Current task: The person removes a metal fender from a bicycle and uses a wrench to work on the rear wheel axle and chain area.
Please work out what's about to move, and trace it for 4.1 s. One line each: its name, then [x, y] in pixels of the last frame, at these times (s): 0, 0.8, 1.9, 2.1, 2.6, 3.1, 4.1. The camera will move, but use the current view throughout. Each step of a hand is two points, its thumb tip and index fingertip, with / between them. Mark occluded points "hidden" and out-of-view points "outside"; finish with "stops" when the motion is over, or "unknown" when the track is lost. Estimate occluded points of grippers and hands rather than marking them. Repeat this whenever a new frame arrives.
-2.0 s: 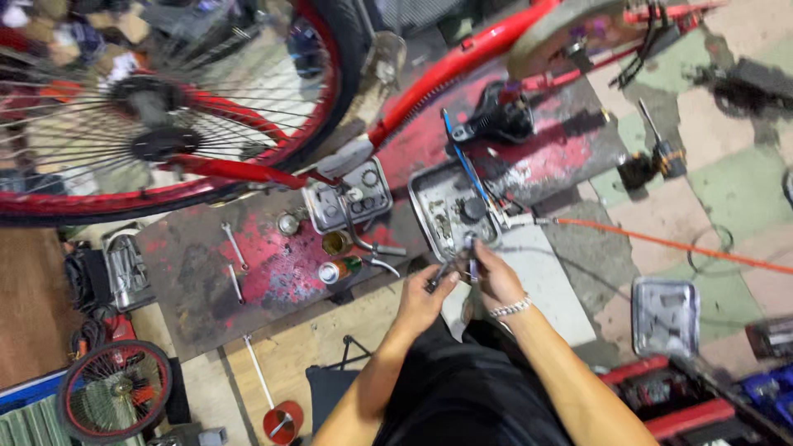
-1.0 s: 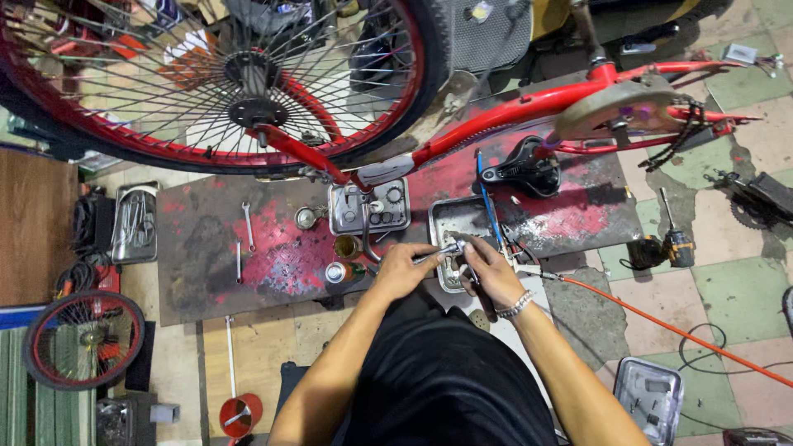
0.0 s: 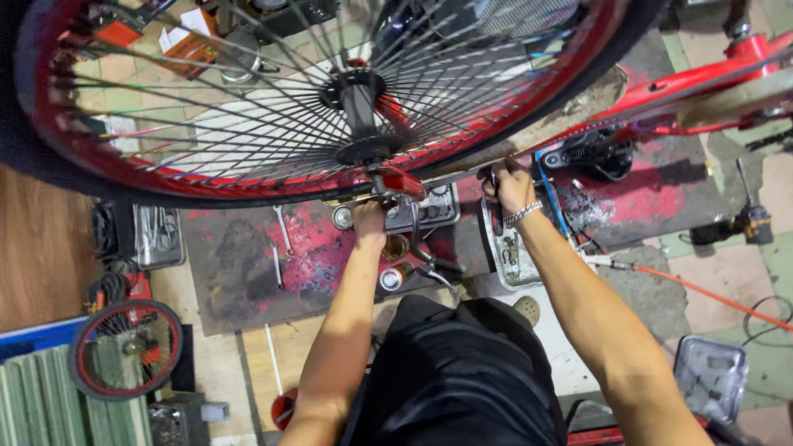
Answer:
ratchet wrench with socket extension: [493, 196] [488, 192] [477, 175] [482, 168] [496, 176] [484, 210] [490, 214]
left hand: [383, 207]/[387, 205] [398, 196]/[407, 192] [423, 211]/[431, 209] [417, 211]/[425, 209] [374, 197]/[373, 191] [378, 221]/[381, 219] [380, 226]/[383, 231]
right hand: [494, 162]/[486, 171] [503, 160]/[489, 161] [489, 154]/[470, 166] [487, 154]/[477, 172] [490, 179]/[490, 175] [481, 183]/[474, 183] [495, 193]/[483, 186]

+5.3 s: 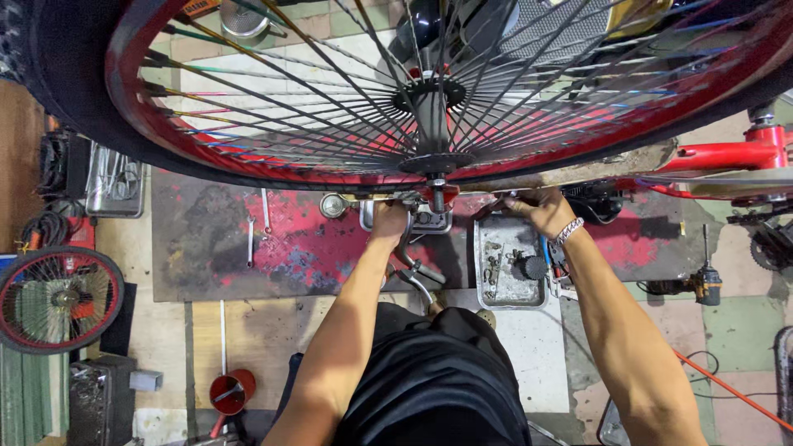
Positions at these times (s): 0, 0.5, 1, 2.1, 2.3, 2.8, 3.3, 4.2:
ratchet wrench with socket extension: [493, 206] [500, 222] [506, 224] [498, 220] [502, 224] [521, 229] [498, 235] [523, 229]
right hand: [507, 202]/[513, 193] [519, 198]/[513, 197] [518, 196]/[511, 195] [516, 200]/[516, 207] [518, 201]/[517, 210] [527, 195]/[514, 199] [511, 202]/[504, 207] [517, 194]/[510, 200]

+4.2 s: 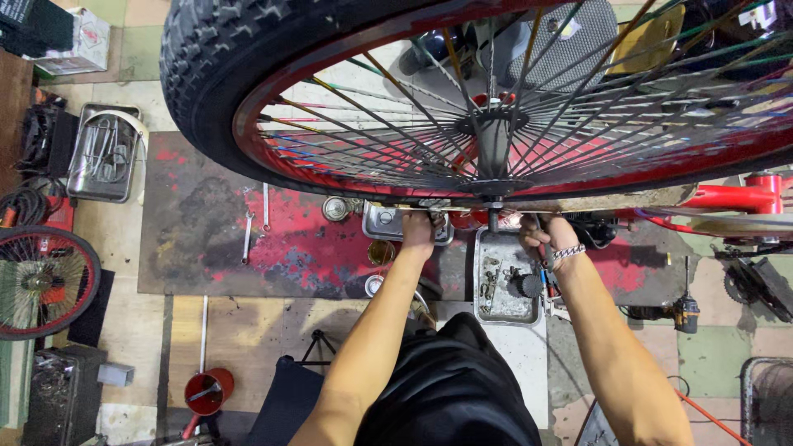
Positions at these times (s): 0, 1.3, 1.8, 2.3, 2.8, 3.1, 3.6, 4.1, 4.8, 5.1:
ratchet wrench with socket extension: [540, 243] [544, 245] [532, 247] [527, 245] [524, 245] [526, 246] [527, 245] [531, 246] stops
left hand: [426, 204]/[428, 207] [436, 216]/[438, 214] [425, 204]/[426, 202] [428, 206]/[432, 207] [424, 208]/[427, 205] [423, 208]/[421, 206] [427, 204]/[428, 202] stops
right hand: [536, 209]/[530, 214] [541, 210]/[529, 211] [525, 222]/[516, 219] [516, 219]/[516, 225] [513, 218]/[515, 208] [513, 219]/[515, 214] [512, 218]/[516, 212] [542, 206]/[529, 222] [543, 215]/[538, 211] [540, 216]/[531, 209]

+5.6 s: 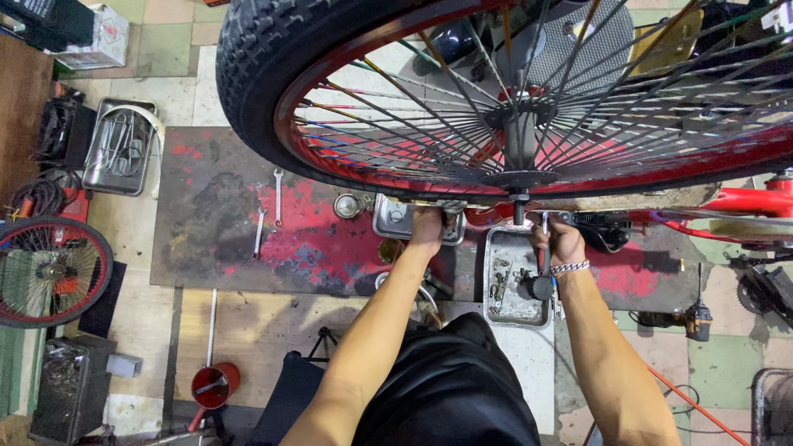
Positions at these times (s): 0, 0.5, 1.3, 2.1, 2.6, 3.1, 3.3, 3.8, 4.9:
ratchet wrench with socket extension: [544, 244] [530, 233] [543, 244] stops

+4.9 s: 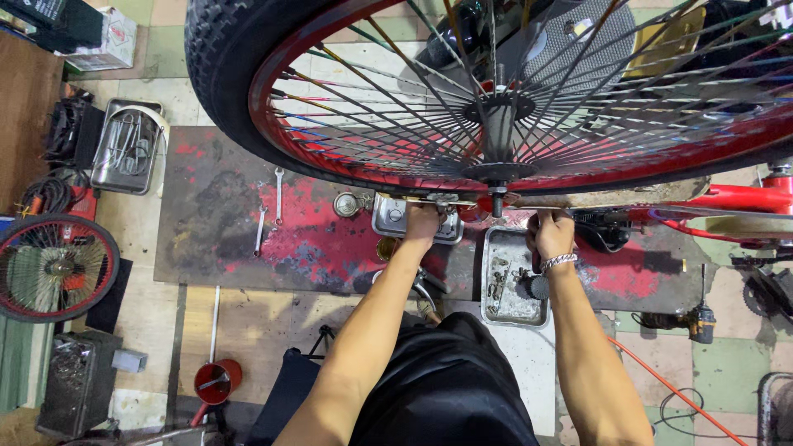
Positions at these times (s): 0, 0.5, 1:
ratchet wrench with socket extension: [537, 242] [535, 233] [551, 233]
right hand: [543, 202]/[538, 222] [547, 200]/[539, 207] [551, 200]/[537, 204]

